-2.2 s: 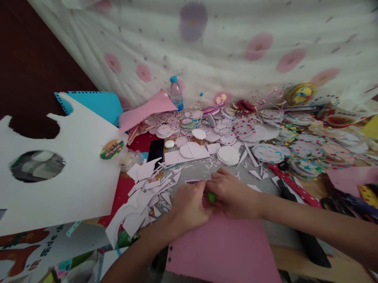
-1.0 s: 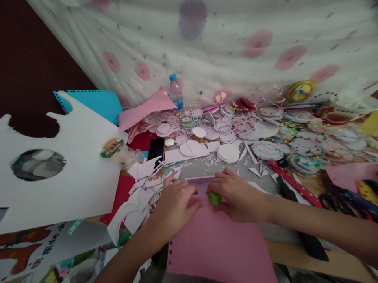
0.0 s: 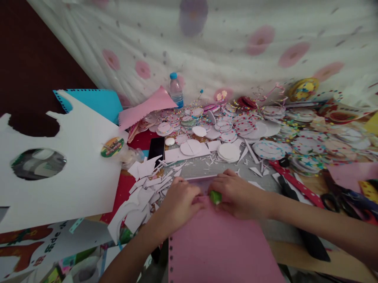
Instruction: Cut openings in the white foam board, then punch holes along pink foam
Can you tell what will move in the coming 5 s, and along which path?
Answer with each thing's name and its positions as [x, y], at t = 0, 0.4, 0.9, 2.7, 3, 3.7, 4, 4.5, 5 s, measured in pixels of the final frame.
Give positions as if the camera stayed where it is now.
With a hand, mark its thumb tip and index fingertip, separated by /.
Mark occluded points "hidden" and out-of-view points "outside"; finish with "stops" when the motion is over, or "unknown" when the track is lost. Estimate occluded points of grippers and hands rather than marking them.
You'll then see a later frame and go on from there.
pink sheet with punched holes: [219, 242] [213, 237] [217, 241] [212, 229] [229, 228] [206, 218] [205, 230] [230, 241] [233, 235]
small green hole punch: [216, 197] [214, 197] [212, 197] [260, 182] [290, 195] [272, 192] [266, 191] [247, 207] [218, 199]
shallow white box with confetti: [204, 185] [204, 185] [204, 185] [204, 185] [223, 188] [211, 180] stops
left hand: [207, 203]/[202, 202] [201, 197]/[200, 201] [214, 207]/[213, 178] [185, 220]/[189, 227] [190, 228]/[193, 234] [186, 200]/[186, 207] [194, 198]/[192, 207] [204, 219]/[205, 217] [222, 206]/[219, 192]
right hand: [218, 204]/[214, 200] [216, 208]/[213, 200] [215, 201]/[211, 198] [261, 185]/[240, 170] [292, 200]/[264, 165] unknown

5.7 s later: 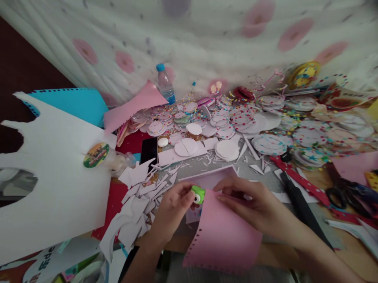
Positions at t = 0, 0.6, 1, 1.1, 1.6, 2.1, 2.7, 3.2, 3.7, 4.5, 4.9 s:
pink sheet with punched holes: [224, 232] [227, 238] [231, 240] [234, 240] [235, 241] [238, 241] [237, 241] [234, 245] [233, 239] [239, 235] [241, 234]
small green hole punch: [198, 195] [197, 201] [203, 204] [204, 204] [205, 203] [206, 203] [206, 202] [207, 199] [202, 193] [201, 199] [201, 199]
left hand: [195, 190]/[198, 188] [196, 199]/[199, 193] [208, 213]/[205, 195] [209, 214]/[206, 195] [211, 212]/[208, 196] [214, 213]/[211, 196] [216, 211]/[209, 196] [215, 204]/[212, 195] [211, 200]/[206, 189] [205, 203]/[205, 191] [206, 205]/[205, 191]
right hand: [220, 195]/[215, 195] [218, 201]/[212, 201] [218, 202]/[210, 200] [218, 202]/[211, 201] [220, 203]/[212, 200] [220, 202]/[212, 200] [218, 202]/[213, 202] [211, 217]/[199, 188] [224, 196]/[217, 192] [234, 193]/[234, 202] [232, 194]/[231, 202]

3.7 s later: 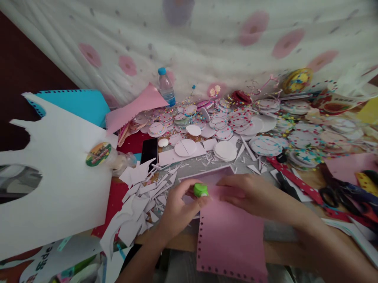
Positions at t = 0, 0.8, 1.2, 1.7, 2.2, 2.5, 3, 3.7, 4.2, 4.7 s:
pink sheet with punched holes: [230, 233] [236, 228] [237, 228] [240, 234] [232, 230] [238, 232] [233, 230] [244, 233] [239, 226] [237, 228]
left hand: [209, 197]/[205, 186] [203, 198]/[204, 188] [205, 201]/[204, 188] [210, 207]/[206, 189] [212, 205]/[208, 189] [212, 202]/[209, 190] [211, 191]/[207, 184] [205, 199]/[206, 188] [203, 195]/[204, 186] [208, 202]/[206, 188]
right hand: [222, 194]/[215, 190] [231, 190]/[231, 198] [229, 190]/[228, 198] [227, 190]/[226, 197] [228, 190]/[223, 195] [226, 189]/[222, 193] [210, 201]/[201, 182] [227, 186]/[231, 192] [228, 188]/[231, 195] [223, 188]/[231, 196]

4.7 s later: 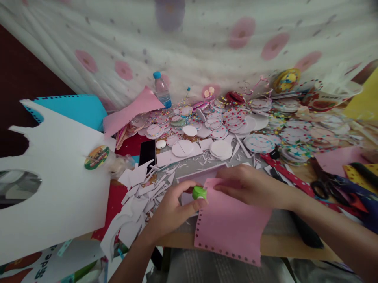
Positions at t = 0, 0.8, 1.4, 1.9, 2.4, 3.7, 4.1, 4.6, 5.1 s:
pink sheet with punched holes: [232, 222] [230, 223] [228, 227] [228, 221] [235, 216] [230, 221] [222, 223] [228, 222] [231, 225]
small green hole punch: [199, 193] [202, 193] [203, 191] [202, 188] [195, 185] [199, 196] stops
left hand: [204, 199]/[202, 186] [209, 198]/[205, 187] [208, 196]/[206, 188] [210, 195]/[206, 186] [200, 191]/[197, 178] [207, 205]/[205, 188] [207, 203]/[204, 187] [202, 192]/[204, 196] [207, 195]/[206, 194]
right hand: [218, 185]/[226, 192] [217, 185]/[221, 191] [211, 202]/[199, 181] [215, 191]/[209, 179] [230, 180]/[226, 183] [228, 184]/[224, 189] [224, 187]/[224, 193] [219, 181]/[223, 189] [216, 182]/[220, 190]

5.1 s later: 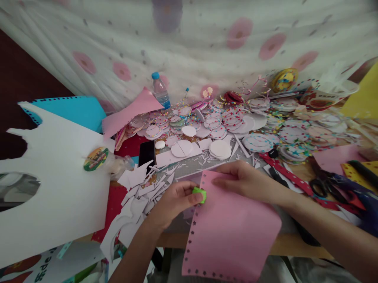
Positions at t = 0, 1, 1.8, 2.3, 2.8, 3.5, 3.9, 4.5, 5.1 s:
pink sheet with punched holes: [230, 225] [234, 226] [225, 226] [233, 221] [215, 204] [236, 238] stops
small green hole punch: [200, 195] [200, 193] [204, 190] [176, 191] [173, 183] [166, 224] [227, 224] [253, 177] [252, 172]
shallow white box with confetti: [195, 180] [195, 180] [195, 180] [195, 180] [195, 180] [195, 180] [195, 180] [193, 177] [174, 157]
black utility knife: [298, 218] [298, 218] [298, 218] [298, 218] [298, 218] [298, 218] [298, 218] [298, 218] [294, 198]
left hand: [206, 194]/[205, 194] [206, 197]/[204, 193] [209, 196]/[207, 188] [181, 199]/[180, 185] [175, 189]/[174, 177] [167, 222]/[167, 210] [227, 234]/[219, 208] [182, 196]/[188, 198] [171, 177]/[174, 173]
right hand: [215, 182]/[219, 189] [217, 179]/[222, 189] [217, 199]/[211, 184] [252, 191]/[247, 189] [243, 187]/[233, 179] [263, 217]/[271, 199] [235, 228]/[224, 215] [266, 189]/[262, 178] [287, 202]/[290, 188]

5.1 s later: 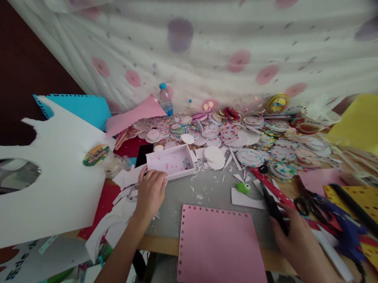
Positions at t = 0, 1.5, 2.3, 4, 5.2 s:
pink sheet with punched holes: [220, 245] [215, 231] [210, 225] [210, 225] [207, 227]
black utility knife: [275, 211] [234, 204] [215, 193] [305, 235] [261, 206]
narrow perforated pink strip: hidden hidden hidden [224, 203] [195, 187]
left hand: [166, 180]/[169, 177] [207, 231]/[206, 197] [201, 217]/[203, 191] [202, 216]/[203, 194] [195, 185]/[198, 187]
right hand: [272, 216]/[276, 204] [240, 210]/[230, 188] [224, 199]/[212, 184] [343, 279]/[315, 238] [231, 216]/[227, 200]

